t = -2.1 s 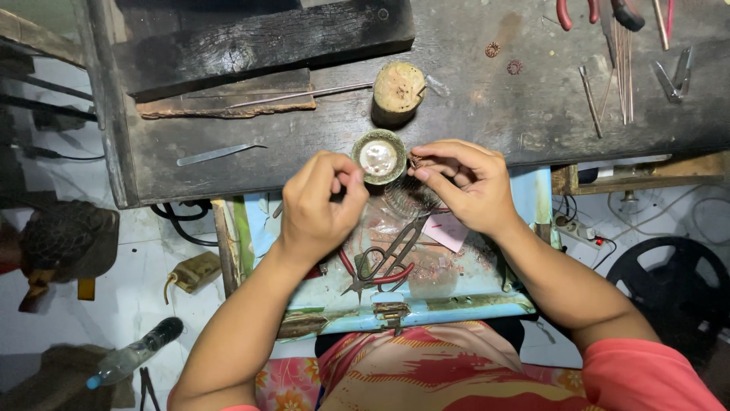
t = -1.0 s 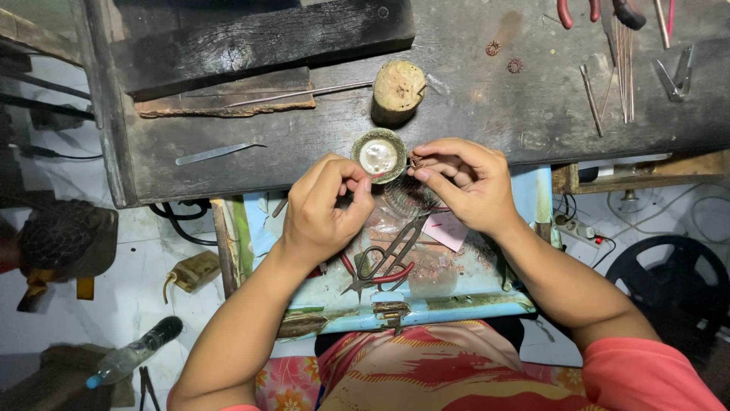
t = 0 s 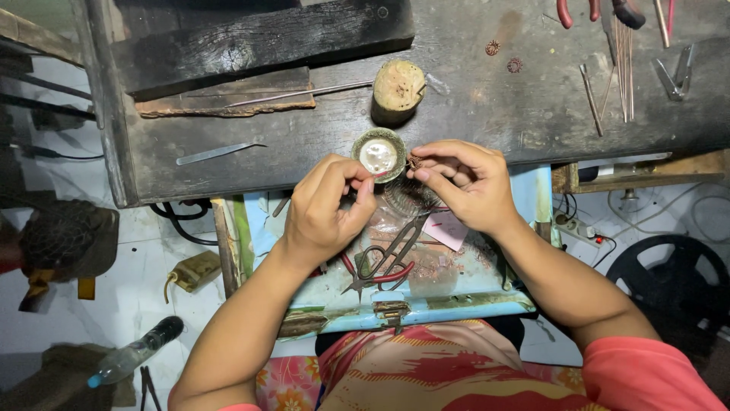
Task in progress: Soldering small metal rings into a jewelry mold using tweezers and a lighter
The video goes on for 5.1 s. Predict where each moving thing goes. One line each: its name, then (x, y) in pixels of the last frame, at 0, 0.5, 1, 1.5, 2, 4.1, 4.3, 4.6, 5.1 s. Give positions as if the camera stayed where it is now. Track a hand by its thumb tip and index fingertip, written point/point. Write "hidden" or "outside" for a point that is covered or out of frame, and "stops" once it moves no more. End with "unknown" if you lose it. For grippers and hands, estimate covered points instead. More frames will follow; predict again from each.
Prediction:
small copper ring ornament: (413, 163) (412, 164) (412, 163) (381, 61) hidden (211, 38) stops
thin red-handled applicator: (383, 174) (386, 177) (363, 157) (360, 158) hidden (363, 147) stops
left hand: (370, 178)/(369, 180) (373, 181)/(373, 185) (347, 161)/(345, 166) (348, 161)/(341, 163) (345, 159)/(336, 158) (343, 149)/(334, 151) (337, 161)/(328, 162) (380, 303)/(366, 270) (365, 319)/(363, 310)
right hand: (418, 171)/(419, 153) (419, 171)/(418, 153) (418, 170)/(416, 152) (380, 68)/(382, 52) (223, 50)/(225, 38) unknown

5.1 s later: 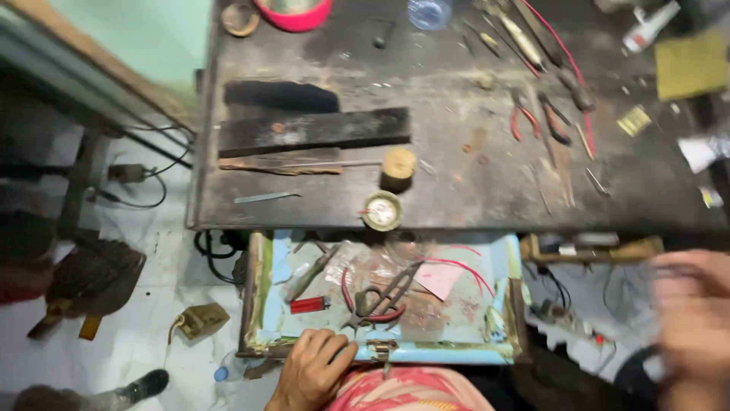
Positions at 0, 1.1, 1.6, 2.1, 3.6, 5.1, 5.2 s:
light blue workbench drawer: (382, 297) (375, 258) (383, 260) stops
red lighter: (309, 305) (309, 305) (309, 305) (309, 305) (303, 181) (289, 249) (289, 249)
metal soldering torch: hidden hidden (22, 196) (191, 263) (329, 221) (253, 215) (255, 216)
left hand: (356, 352)/(355, 345) (189, 159)/(193, 162) (54, 219)/(71, 213) (229, 283)/(238, 274) (289, 167)/(312, 190) (254, 250)/(239, 219) (256, 256)/(241, 223)

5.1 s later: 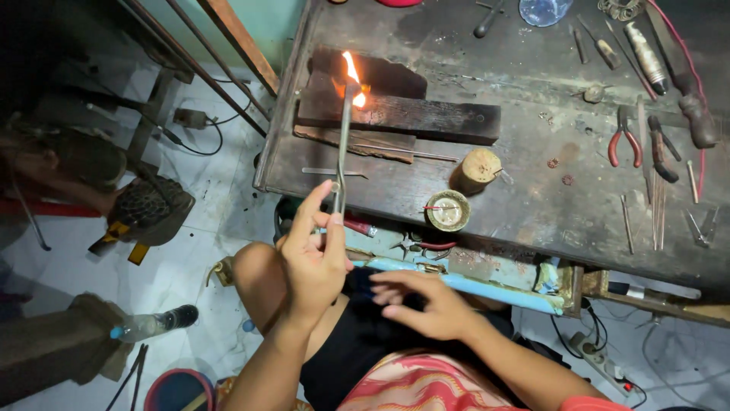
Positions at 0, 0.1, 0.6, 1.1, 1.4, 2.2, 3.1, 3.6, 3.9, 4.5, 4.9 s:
metal soldering torch: (340, 183) (341, 184) (325, 178) (326, 177) (339, 175) (324, 173) (328, 172) (340, 177) (340, 169) (329, 180) (343, 172)
left hand: (333, 217)/(326, 184) (333, 223)/(326, 189) (319, 218)/(314, 184) (319, 221)/(314, 185) (328, 216)/(326, 181) (315, 215)/(311, 182) (319, 216)/(316, 183) (328, 219)/(327, 185) (328, 211)/(328, 177) (319, 224)/(316, 190) (330, 215)/(330, 183)
right hand: (386, 309)/(373, 279) (421, 291)/(413, 271) (485, 256)/(481, 265) (496, 245)/(489, 256) stops

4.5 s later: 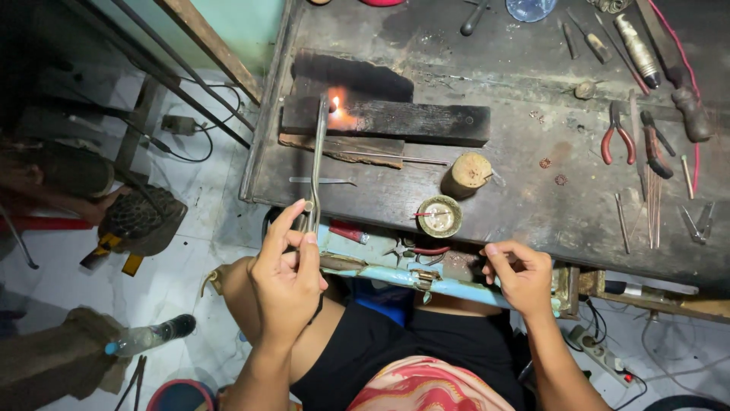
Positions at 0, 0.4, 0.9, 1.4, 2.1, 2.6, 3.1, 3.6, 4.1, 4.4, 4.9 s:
metal soldering torch: (314, 192) (328, 184) (313, 186) (325, 192) (312, 183) (320, 195) (325, 184) (311, 192) (328, 189) (314, 172) (311, 192)
left hand: (306, 238)/(301, 204) (317, 229)/(315, 195) (305, 229)/(301, 196) (317, 239)/(310, 205) (302, 230)/(299, 195) (313, 242)/(305, 208) (316, 226)/(311, 193) (304, 237)/(296, 205) (317, 232)/(314, 198) (303, 215)/(302, 179) (296, 238)/(296, 204)

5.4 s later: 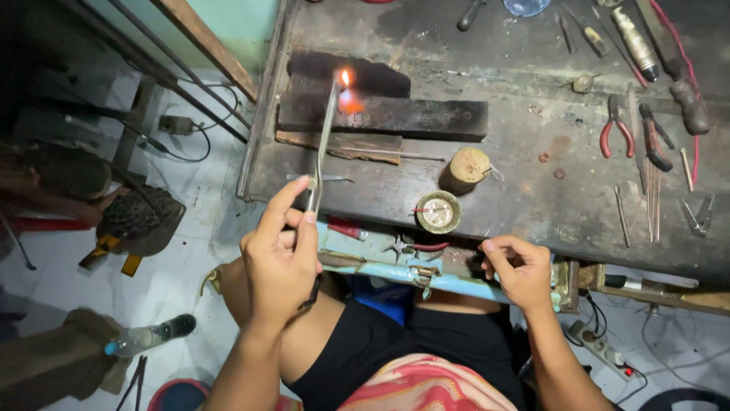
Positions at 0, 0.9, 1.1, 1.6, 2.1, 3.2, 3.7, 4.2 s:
metal soldering torch: (318, 174) (323, 184) (318, 175) (306, 191) (316, 178) (302, 183) (314, 178) (320, 184)
left hand: (303, 218)/(305, 182) (307, 231)/(308, 195) (304, 219)/(305, 183) (291, 237)/(288, 202) (303, 220)/(303, 186) (292, 228)/(288, 193) (303, 225)/(298, 192) (307, 231)/(304, 195)

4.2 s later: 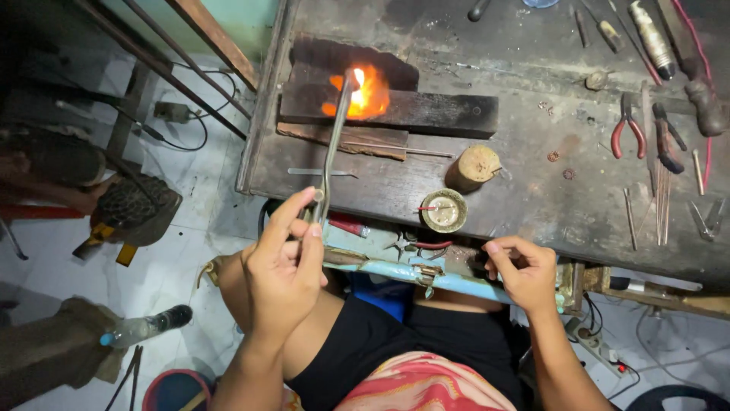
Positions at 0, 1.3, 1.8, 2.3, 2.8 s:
metal soldering torch: (325, 182) (310, 180) (305, 176) (308, 169) (311, 168)
left hand: (311, 230)/(308, 193) (297, 228)/(292, 193) (292, 224)/(287, 186) (292, 217)/(293, 180) (294, 213)/(296, 175)

